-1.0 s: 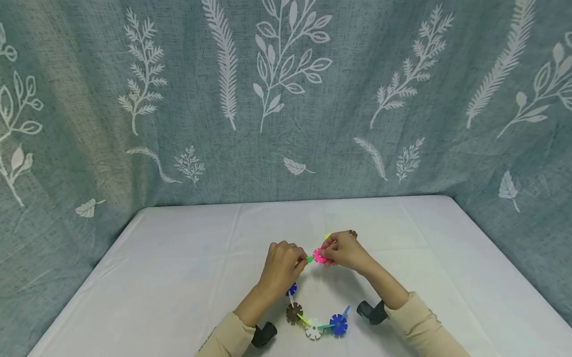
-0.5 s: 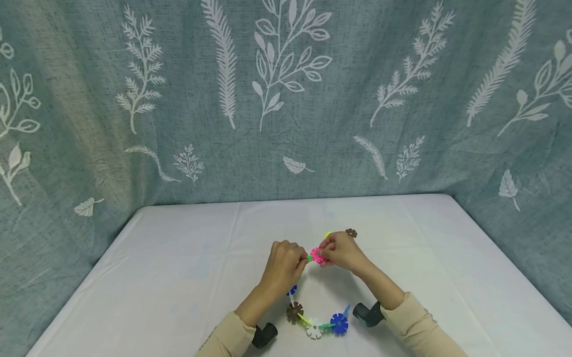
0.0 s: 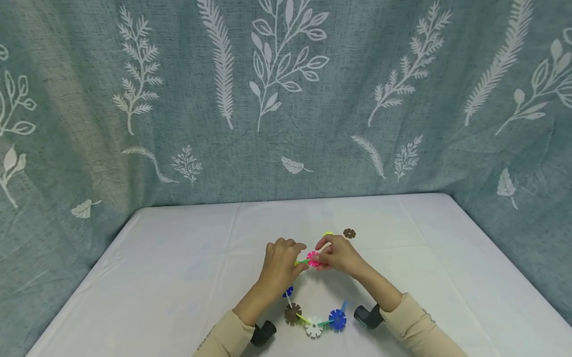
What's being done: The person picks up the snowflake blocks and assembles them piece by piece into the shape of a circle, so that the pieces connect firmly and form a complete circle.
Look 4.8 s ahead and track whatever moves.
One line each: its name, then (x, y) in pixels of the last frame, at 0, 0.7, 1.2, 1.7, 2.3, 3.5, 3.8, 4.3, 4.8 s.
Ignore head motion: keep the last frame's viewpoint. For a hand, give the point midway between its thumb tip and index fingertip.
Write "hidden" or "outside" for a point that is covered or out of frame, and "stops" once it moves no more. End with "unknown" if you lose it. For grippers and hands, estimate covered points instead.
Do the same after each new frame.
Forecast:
yellow snowflake block: (329, 236) (329, 236) (328, 236) (319, 256) (315, 260) (306, 263) stops
brown snowflake block: (349, 233) (349, 233) (349, 233) (349, 233) (349, 233) hidden hidden (325, 249) (315, 254)
right hand: (304, 251) (319, 233) (315, 236) (310, 253) (306, 261) (333, 233) (333, 234) (316, 243) (305, 250)

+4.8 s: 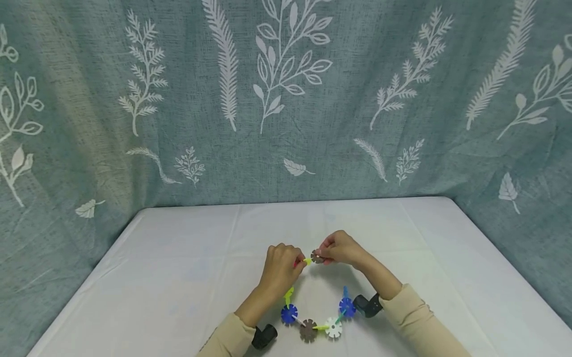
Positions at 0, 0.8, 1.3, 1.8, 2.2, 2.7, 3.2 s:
multicolored snowflake block chain: (307, 309) (308, 310) (310, 311) (312, 310) (308, 294) (306, 292) (309, 296)
yellow snowflake block: (307, 261) (308, 264) (306, 266) (300, 266) (298, 265) (296, 262) (296, 267)
brown snowflake block: (317, 256) (314, 261) (309, 262) (305, 264) (304, 262) (301, 258) (302, 264)
right hand: (307, 252) (303, 257) (304, 256) (326, 286) (310, 261) (304, 257) (304, 264)

